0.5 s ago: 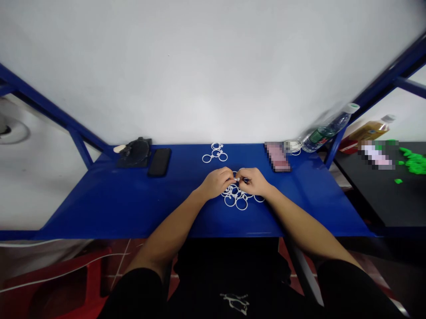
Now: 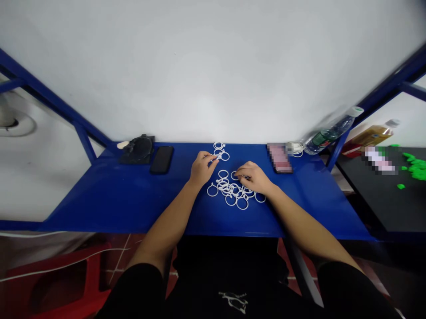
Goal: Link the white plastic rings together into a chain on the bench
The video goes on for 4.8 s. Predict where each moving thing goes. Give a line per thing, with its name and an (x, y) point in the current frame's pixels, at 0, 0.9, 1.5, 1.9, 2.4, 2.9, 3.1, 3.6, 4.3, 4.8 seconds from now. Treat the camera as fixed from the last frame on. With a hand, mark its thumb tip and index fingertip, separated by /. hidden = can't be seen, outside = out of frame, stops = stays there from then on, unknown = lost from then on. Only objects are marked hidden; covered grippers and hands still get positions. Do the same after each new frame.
white plastic ring: (236, 175) (235, 174) (237, 175) (223, 163) (219, 156) stops
white plastic ring: hidden hidden hidden (247, 173) (246, 173) (240, 174) stops
left hand: (217, 160)/(216, 158) (233, 180)/(234, 172) (234, 176)/(231, 179) (225, 168)/(222, 171) (228, 173)/(229, 168) (233, 179)/(237, 170) (234, 177)/(238, 173) (233, 176)/(230, 178) (236, 178)/(231, 179) (237, 177)/(232, 178)
right hand: (239, 176)/(233, 178) (237, 173)/(235, 172) (243, 175)/(233, 175) (246, 168)/(238, 162) (246, 172)/(241, 169) (241, 171)/(239, 172) (237, 174)/(237, 175) (238, 174)/(234, 172) (240, 178)/(236, 180) (242, 176)/(235, 177)

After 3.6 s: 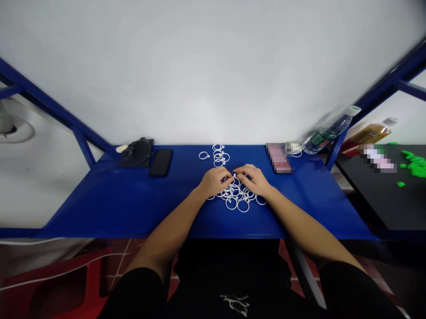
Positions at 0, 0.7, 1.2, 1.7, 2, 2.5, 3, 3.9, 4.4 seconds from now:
white plastic ring: (235, 176) (235, 180) (238, 178) (219, 159) (212, 158) (212, 158) (212, 158) hidden hidden
white plastic ring: (226, 179) (226, 179) (226, 179) (226, 179) (229, 180) (230, 175) (230, 177) (207, 160) (192, 159)
left hand: (233, 178)/(229, 180) (235, 180)/(230, 181) (236, 179)/(231, 179) (220, 163)/(218, 155) (232, 179)/(232, 175) (230, 173)/(234, 169) (228, 175)/(233, 173) (212, 160)/(213, 154) (230, 179)/(232, 177)
right hand: (237, 175)/(233, 174) (239, 180)/(236, 182) (241, 177)/(234, 178) (249, 174)/(239, 172) (246, 175)/(245, 176) (236, 174)/(232, 174) (235, 176)/(231, 177) (246, 174)/(243, 172) (242, 175)/(243, 176)

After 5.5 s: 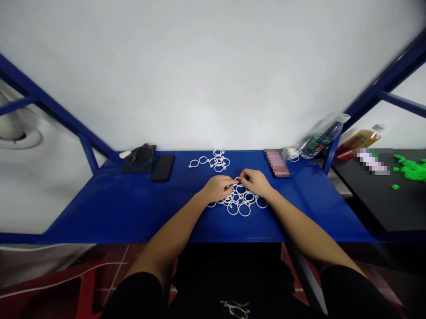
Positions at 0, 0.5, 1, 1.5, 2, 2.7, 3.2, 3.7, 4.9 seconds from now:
white plastic ring: (235, 182) (235, 182) (236, 180) (222, 171) (220, 167) (219, 167) (219, 166) hidden hidden
white plastic ring: (263, 192) (263, 192) (263, 192) (263, 192) (258, 187) (249, 184) (241, 179) (234, 179) (207, 165)
left hand: (232, 185)/(239, 183) (231, 185)/(238, 183) (233, 182)/(238, 181) (225, 173)/(226, 170) (218, 169)/(223, 167) (213, 169)/(220, 168) (233, 177)/(237, 170) (228, 177)/(234, 176) (236, 183)/(241, 178)
right hand: (239, 178)/(241, 180) (239, 178)/(241, 181) (239, 177)/(241, 181) (250, 179)/(248, 177) (255, 184)/(254, 184) (249, 179)/(246, 181) (243, 176)/(241, 176) (237, 180)/(233, 179) (242, 176)/(241, 176)

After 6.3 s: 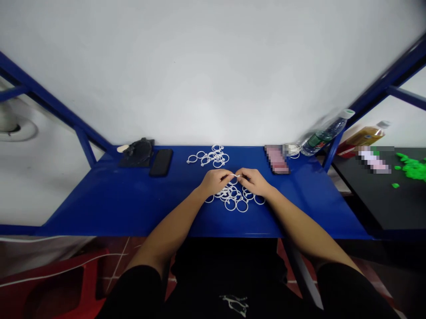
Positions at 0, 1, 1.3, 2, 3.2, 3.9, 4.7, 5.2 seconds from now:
white plastic ring: (234, 179) (216, 165) (215, 165) hidden hidden hidden hidden hidden
white plastic ring: hidden (247, 186) (240, 178) (223, 171) (217, 163) hidden hidden hidden
white plastic ring: hidden hidden hidden hidden (231, 178) (230, 178) (220, 170) (219, 163)
white plastic ring: hidden hidden hidden hidden (244, 175) (239, 171) (241, 169) (230, 165)
left hand: (232, 176)/(233, 177) (220, 166)/(220, 158) (231, 179)/(234, 172) (226, 171)/(228, 168) (212, 163)/(219, 162) (228, 177)/(231, 173) (225, 170)/(222, 170) (220, 163)/(221, 159)
right hand: (237, 178)/(235, 179) (245, 185)/(245, 186) (242, 175)/(242, 176) (236, 182)/(235, 179) (241, 172)/(243, 172) (240, 169)/(236, 168) (247, 169)/(242, 171) (238, 176)/(232, 161)

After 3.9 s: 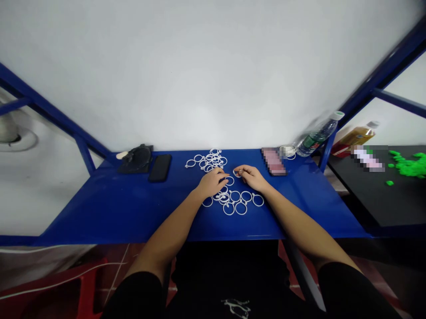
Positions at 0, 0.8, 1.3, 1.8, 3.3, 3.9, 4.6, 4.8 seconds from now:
white plastic ring: (229, 181) (218, 174) (217, 166) (217, 166) (213, 163) hidden hidden hidden
white plastic ring: (238, 174) (239, 172) (229, 168) stops
white plastic ring: (235, 196) (235, 196) (235, 196) (235, 196) (238, 180) (243, 174) (239, 171) (244, 169)
white plastic ring: hidden (218, 188) (218, 188) (218, 188) (218, 188) (218, 187) (212, 169) (209, 163)
left hand: (227, 180)/(230, 176) (224, 173)/(221, 173) (218, 167)/(220, 163) (217, 166)/(219, 162) (210, 168)/(216, 165) (219, 184)/(219, 181) (215, 167)/(216, 164) (208, 164)/(211, 159)
right hand: (238, 172)/(234, 171) (245, 171)/(240, 174) (236, 178)/(229, 164) (232, 190)/(230, 185) (238, 178)/(232, 177) (244, 170)/(236, 168) (246, 171)/(239, 173) (250, 167)/(244, 171)

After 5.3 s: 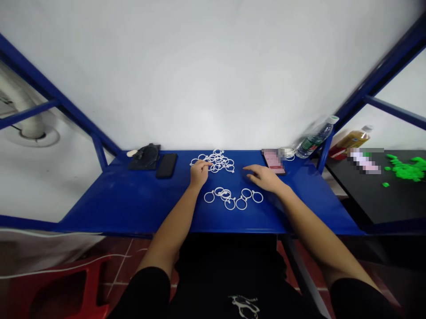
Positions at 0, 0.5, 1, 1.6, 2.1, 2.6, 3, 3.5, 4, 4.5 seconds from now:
white plastic ring: (258, 197) (257, 197) (248, 175) (249, 172) (251, 170) (252, 165) (239, 168) stops
white plastic ring: (230, 204) (230, 204) (226, 192) (211, 172) (207, 173) (207, 173) (210, 176) (211, 171) (207, 168) (206, 167)
white plastic ring: (246, 193) (246, 193) (246, 193) (246, 193) (246, 193) (246, 193) (246, 193) (244, 190) (244, 186) (245, 173)
left hand: (205, 165)/(212, 164) (221, 174)/(222, 171) (225, 187)/(229, 185) (216, 170)/(212, 165) (207, 166)/(205, 164) (207, 169)/(206, 166) (205, 171)/(206, 169) (214, 174)/(217, 169) (208, 171)/(211, 166) (206, 171)/(211, 164)
right hand: (249, 176)/(242, 170) (252, 191)/(248, 184) (244, 172)/(245, 172) (248, 169)/(246, 165) (252, 167)/(250, 165) (255, 165)/(252, 167) (240, 173)/(237, 165) (243, 187)/(240, 187) (238, 191)/(236, 185) (243, 175)/(239, 172)

